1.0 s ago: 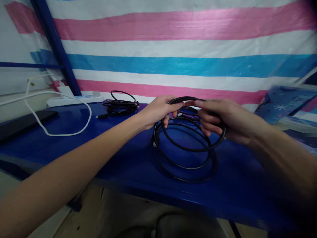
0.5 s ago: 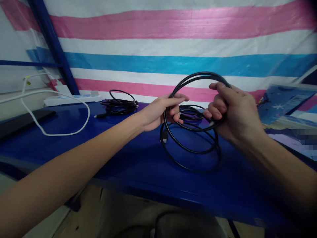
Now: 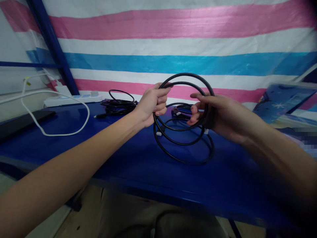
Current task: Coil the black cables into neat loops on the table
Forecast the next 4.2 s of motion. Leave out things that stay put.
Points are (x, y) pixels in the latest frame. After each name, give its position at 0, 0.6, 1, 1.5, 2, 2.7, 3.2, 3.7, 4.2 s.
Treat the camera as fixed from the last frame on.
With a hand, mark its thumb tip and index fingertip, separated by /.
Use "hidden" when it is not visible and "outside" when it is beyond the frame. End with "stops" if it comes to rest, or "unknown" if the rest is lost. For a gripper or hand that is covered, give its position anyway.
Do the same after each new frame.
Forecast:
black HDMI cable: (184, 116) (185, 119) (198, 116) (207, 115) (204, 112) (197, 127) (194, 133) (194, 120) (190, 116)
left hand: (172, 89)/(169, 88) (174, 78)/(172, 92) (190, 87)/(185, 97) (205, 113)/(202, 122) (191, 113)/(193, 117) (188, 96)/(187, 98) (181, 100)/(183, 100) (179, 103)/(174, 108) (181, 85)/(178, 89)
right hand: (194, 98)/(189, 99) (209, 78)/(191, 89) (243, 60)/(241, 93) (253, 63)/(249, 95) (226, 74)/(225, 85) (209, 98)/(203, 95) (195, 112)/(195, 113) (209, 94)/(209, 96) (204, 99)/(202, 97)

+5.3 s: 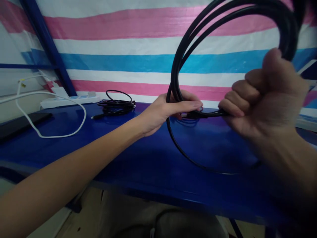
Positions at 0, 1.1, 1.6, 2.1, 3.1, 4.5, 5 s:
black HDMI cable: (229, 79) (230, 75) (198, 111) (189, 109) (192, 117) (196, 107) (181, 111)
left hand: (201, 102)/(200, 106) (211, 79)/(208, 113) (205, 91)/(206, 123) (191, 90)/(192, 113) (179, 105)/(176, 118) (180, 84)/(187, 77) (192, 91)/(179, 100)
right hand: (265, 50)/(269, 91) (204, 96)/(207, 105) (204, 97)/(204, 92) unknown

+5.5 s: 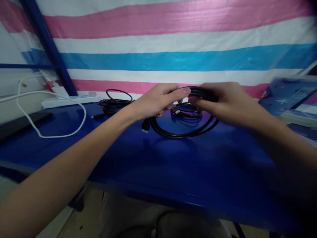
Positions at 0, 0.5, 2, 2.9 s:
black HDMI cable: (182, 112) (186, 114) (193, 119) (182, 115)
left hand: (193, 86)/(179, 101) (175, 100)/(182, 93) (232, 110)/(210, 141) (181, 110)/(160, 113)
right hand: (190, 100)/(187, 99) (186, 105)/(206, 120) (200, 95)/(189, 88) (187, 107)/(207, 116)

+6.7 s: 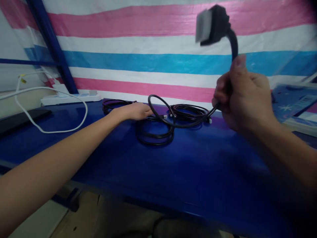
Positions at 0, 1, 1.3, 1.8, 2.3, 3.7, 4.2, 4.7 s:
black HDMI cable: (171, 120) (177, 110) (184, 107) (195, 103) (187, 110) (179, 105) (177, 111) (171, 98)
left hand: (158, 112)/(148, 116) (164, 85)/(172, 85) (169, 83)/(178, 86) (172, 92)/(189, 74) (182, 96)/(171, 108) (218, 91)/(190, 120) (214, 130)/(194, 142) (207, 63)/(186, 102)
right hand: (234, 51)/(220, 89) (160, 122)/(157, 98) (169, 114)/(169, 116) (205, 100)/(205, 92) (184, 87)/(180, 91) (199, 75)/(191, 96) (190, 83)/(169, 98) (175, 107)/(160, 108)

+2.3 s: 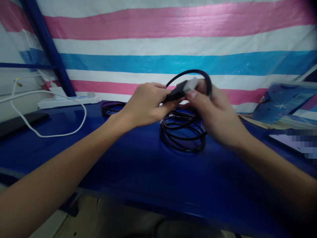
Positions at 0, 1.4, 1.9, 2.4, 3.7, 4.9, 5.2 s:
black HDMI cable: (185, 111) (178, 106) (176, 113) (171, 99) (166, 112) (164, 107) (161, 111)
left hand: (180, 97)/(170, 109) (215, 93)/(188, 121) (212, 131)/(193, 142) (204, 66)/(184, 104) (209, 127)/(193, 140) (208, 117)/(196, 125) (203, 146)/(198, 150)
right hand: (182, 88)/(178, 92) (196, 77)/(189, 98) (188, 85)/(167, 99) (173, 108)/(158, 110) (191, 87)/(169, 113) (197, 79)/(187, 93) (193, 84)/(167, 106)

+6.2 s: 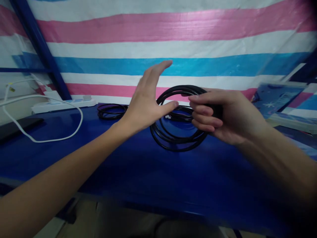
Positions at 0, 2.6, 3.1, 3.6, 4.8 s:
black HDMI cable: (181, 118) (185, 110) stops
black HDMI cable: (111, 111) (111, 111) hidden hidden (157, 124)
left hand: (179, 104)/(177, 78) (178, 103)/(176, 102) unknown
right hand: (187, 99)/(203, 101) (194, 103)/(193, 106) (170, 128)/(166, 126) (166, 135)/(161, 135) (175, 106)/(170, 101)

